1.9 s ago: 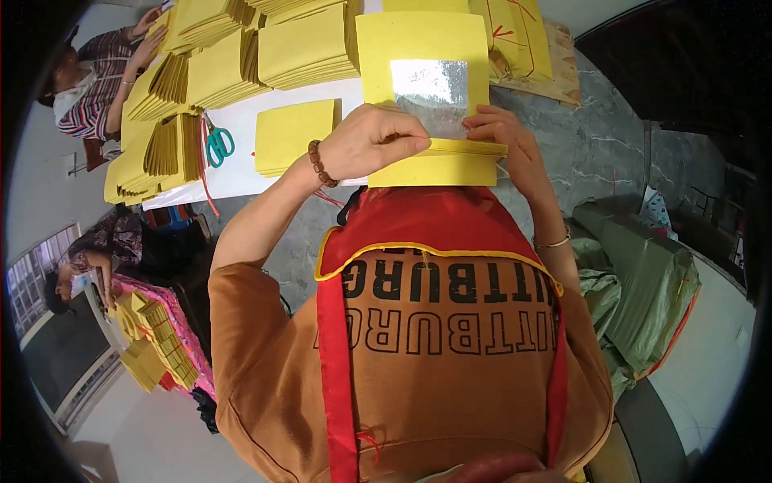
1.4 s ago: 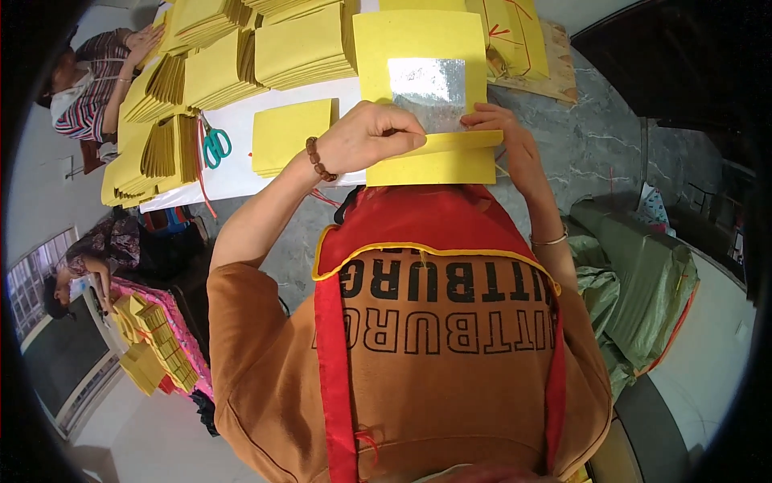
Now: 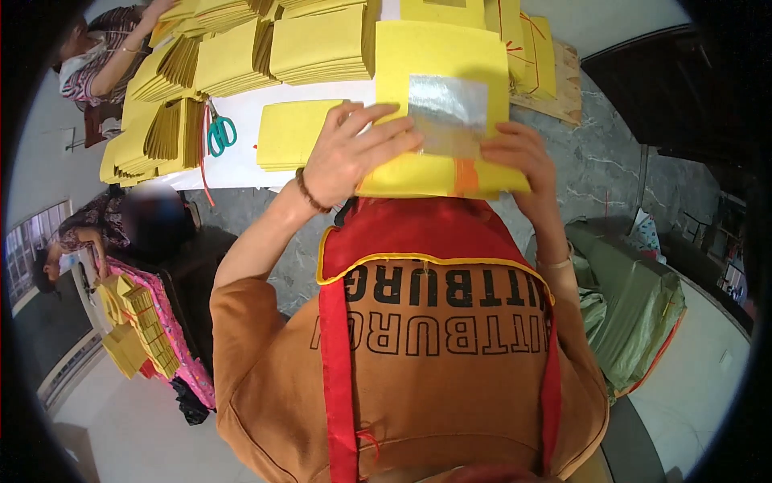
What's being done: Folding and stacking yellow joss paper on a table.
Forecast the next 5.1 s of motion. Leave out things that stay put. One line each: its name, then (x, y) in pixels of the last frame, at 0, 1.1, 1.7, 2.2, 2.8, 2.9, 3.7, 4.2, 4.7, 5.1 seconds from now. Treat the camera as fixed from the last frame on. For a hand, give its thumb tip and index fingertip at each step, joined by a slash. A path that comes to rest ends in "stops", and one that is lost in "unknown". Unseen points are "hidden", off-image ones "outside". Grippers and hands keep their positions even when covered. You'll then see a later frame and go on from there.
bunch of yellow joss paper with silver foil: (444, 127) (441, 130) (438, 129) (438, 130) (439, 132) (438, 134) (436, 134) (323, 125) (295, 130) (305, 132)
left hand: (387, 157)/(417, 137) (403, 125)/(402, 125) (401, 122)/(404, 122) (404, 124)/(403, 93) (462, 174)/(474, 122) (461, 175)/(473, 123) (449, 188)/(468, 150) (350, 142)/(369, 111) (302, 150)/(314, 122) (321, 160)/(322, 138)
right hand: (491, 170)/(486, 154) (479, 164)/(478, 141) (476, 164)/(475, 143) (476, 164)/(474, 144) (482, 167)/(483, 147) (491, 165)/(496, 143) (502, 183)/(490, 170) (551, 146)/(536, 136) (546, 140)/(531, 131) (556, 137)/(542, 127)

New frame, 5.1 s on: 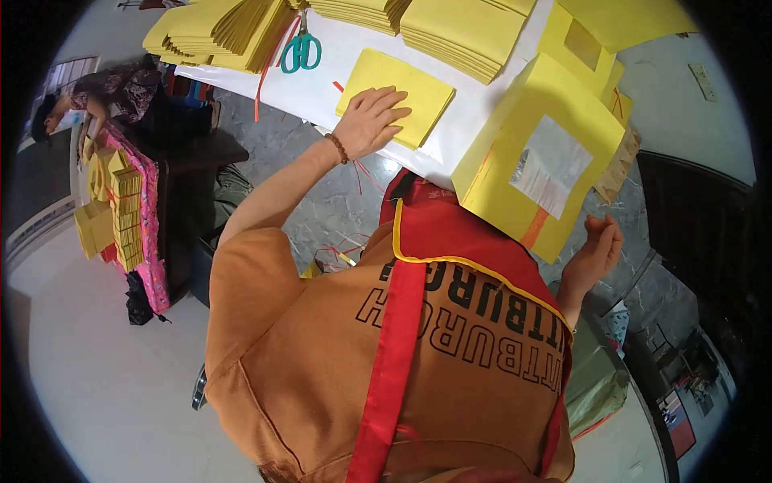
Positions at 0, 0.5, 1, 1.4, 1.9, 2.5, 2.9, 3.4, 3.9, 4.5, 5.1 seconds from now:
bunch of yellow joss paper with silver foil: (548, 162) (548, 162) (554, 165) (554, 167) (555, 164) (561, 165) (539, 214) (548, 181) (543, 167) stops
left hand: (395, 129)/(407, 109) (399, 113)/(408, 99) (500, 227)/(517, 210) (522, 204)/(516, 198) (521, 198)/(516, 196) (495, 197)/(530, 178) (471, 218)/(496, 207) (508, 155)/(498, 141) (501, 142)/(500, 135) (509, 140)/(506, 113) (526, 207)/(559, 164)
right hand: (610, 231)/(604, 215) (545, 214)/(547, 203) (556, 208)/(549, 199) (571, 206)/(552, 197) (576, 212)/(552, 196) (547, 212)/(551, 196) (529, 254)/(530, 228) (550, 213)/(556, 191) (549, 207)/(562, 181) (553, 198)/(565, 177) (553, 209)/(569, 189)

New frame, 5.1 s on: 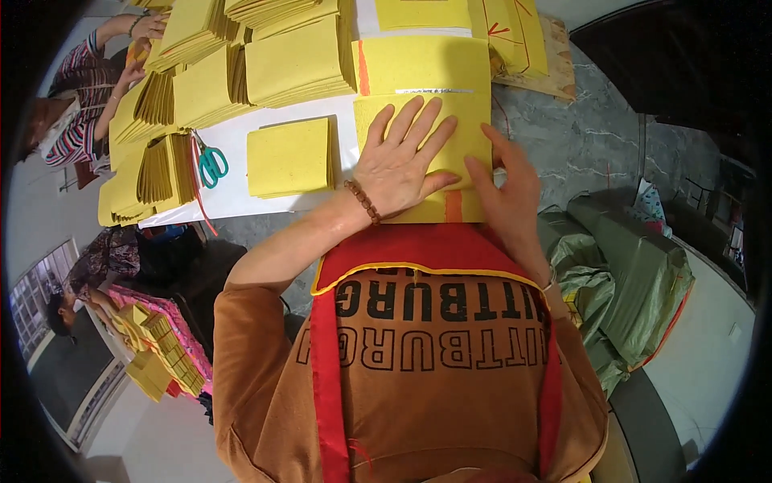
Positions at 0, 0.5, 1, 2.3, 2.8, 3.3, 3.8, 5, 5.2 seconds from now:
bunch of yellow joss paper with silver foil: (423, 142) (424, 143) (424, 141) (293, 151) (282, 158) stops
bunch of yellow joss paper with silver foil: hidden hidden hidden (432, 128) (432, 128) (432, 128) (430, 125) (432, 131) (431, 171)
left hand: (449, 179)/(451, 119) (443, 177)/(448, 124) (439, 182)/(452, 142) (294, 189)/(303, 149) (406, 220)/(421, 182) (421, 190)/(420, 183) (417, 183)/(416, 182) (373, 171)/(403, 151) (376, 211)/(401, 196)
right hand: (471, 166)/(479, 134) (461, 208)/(453, 186) (498, 188)/(494, 146) (499, 170)/(491, 158) (477, 171)/(473, 163) (490, 161)/(476, 163) (490, 156)/(475, 160) (477, 167)/(474, 153) (471, 202)/(462, 186)

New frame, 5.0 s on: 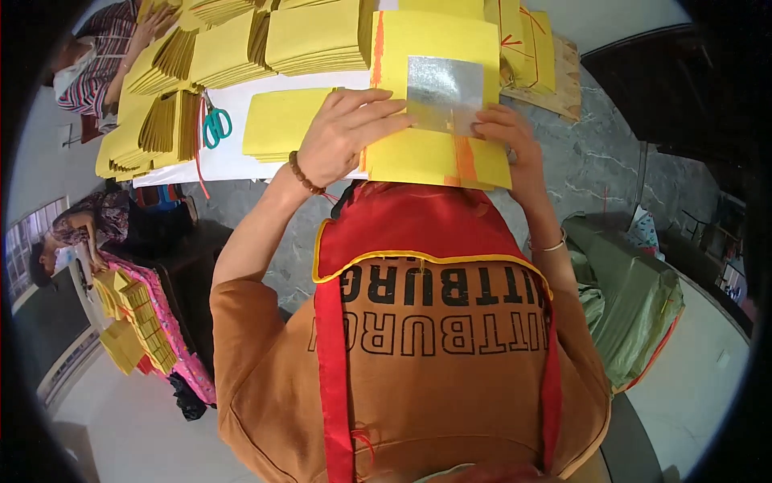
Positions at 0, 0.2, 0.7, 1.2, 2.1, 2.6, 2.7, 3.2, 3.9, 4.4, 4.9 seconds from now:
bunch of yellow joss paper with silver foil: (438, 101) (434, 137) (432, 105) (431, 104) (430, 109) (429, 107) (430, 107) (412, 96) (300, 124) (288, 122) (288, 122)
left hand: (376, 134)/(408, 116) (374, 172)/(401, 158) (385, 99)/(384, 102) (388, 91)/(391, 101) (456, 148)/(464, 99) (447, 153)/(461, 106) (446, 157)/(457, 114) (403, 125)/(423, 92) (294, 161)/(305, 126) (312, 159)/(330, 110) (418, 175)/(427, 156)
right hand: (479, 144)/(477, 129) (471, 178)/(464, 159) (471, 126)/(479, 97) (468, 122)/(478, 92) (467, 127)/(479, 97) (464, 178)/(463, 150) (464, 176)/(463, 148) (522, 137)/(527, 104) (491, 144)/(483, 129) (484, 142)/(479, 128) (495, 133)/(482, 126)

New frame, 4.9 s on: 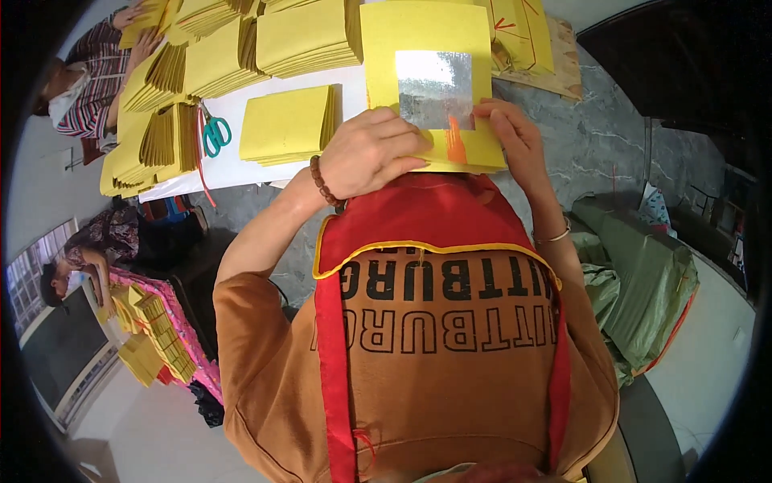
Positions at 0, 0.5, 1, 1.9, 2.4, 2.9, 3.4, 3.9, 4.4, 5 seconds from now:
bunch of yellow joss paper with silver foil: (431, 88) (429, 88) (428, 88) (428, 88) (431, 88) (433, 121) (431, 98) (428, 90) stops
left hand: (418, 165)/(425, 145) (417, 146)/(414, 143) (410, 142)/(410, 142) (412, 142)/(411, 145) (414, 158)/(421, 141) (383, 160)/(402, 133) (387, 103)/(382, 107) (386, 87)/(387, 88) (386, 84)/(384, 88) (452, 118)/(447, 66)
right hand: (493, 116)/(479, 110) (490, 112)/(476, 109) (491, 111)/(477, 107) (529, 107)/(477, 113) (481, 137)/(476, 125) (477, 147)/(473, 123) (470, 129)/(465, 115) (465, 113)/(477, 72) stops

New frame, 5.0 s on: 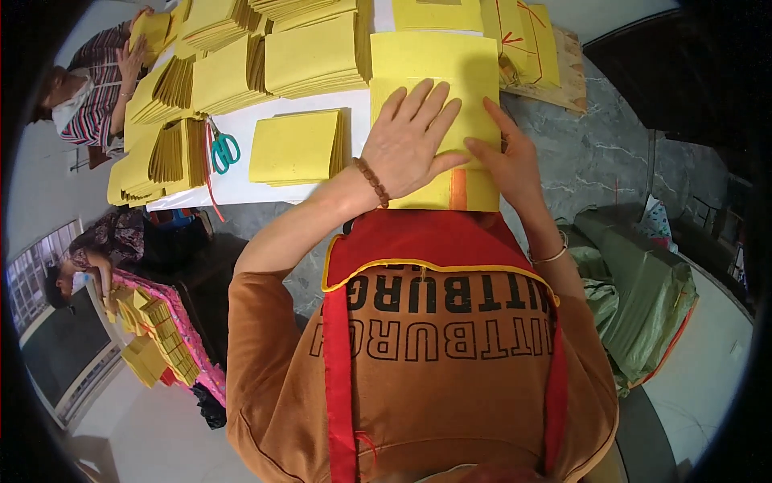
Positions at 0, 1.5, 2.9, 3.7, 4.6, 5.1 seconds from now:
bunch of yellow joss paper with silver foil: (435, 124) (441, 128) (298, 148) (290, 148) stops
bunch of yellow joss paper with silver foil: hidden hidden (452, 111) (439, 110) stops
left hand: (459, 152)/(456, 99) (447, 161)/(453, 136) (313, 182)/(309, 150) (419, 198)/(426, 178) (408, 167)/(408, 167) (410, 166)/(411, 171)
right hand: (470, 141)/(484, 100) (516, 156)/(503, 128) (509, 151)/(506, 132) (490, 151)/(481, 146) (507, 139)/(484, 140) (514, 140)/(484, 143)

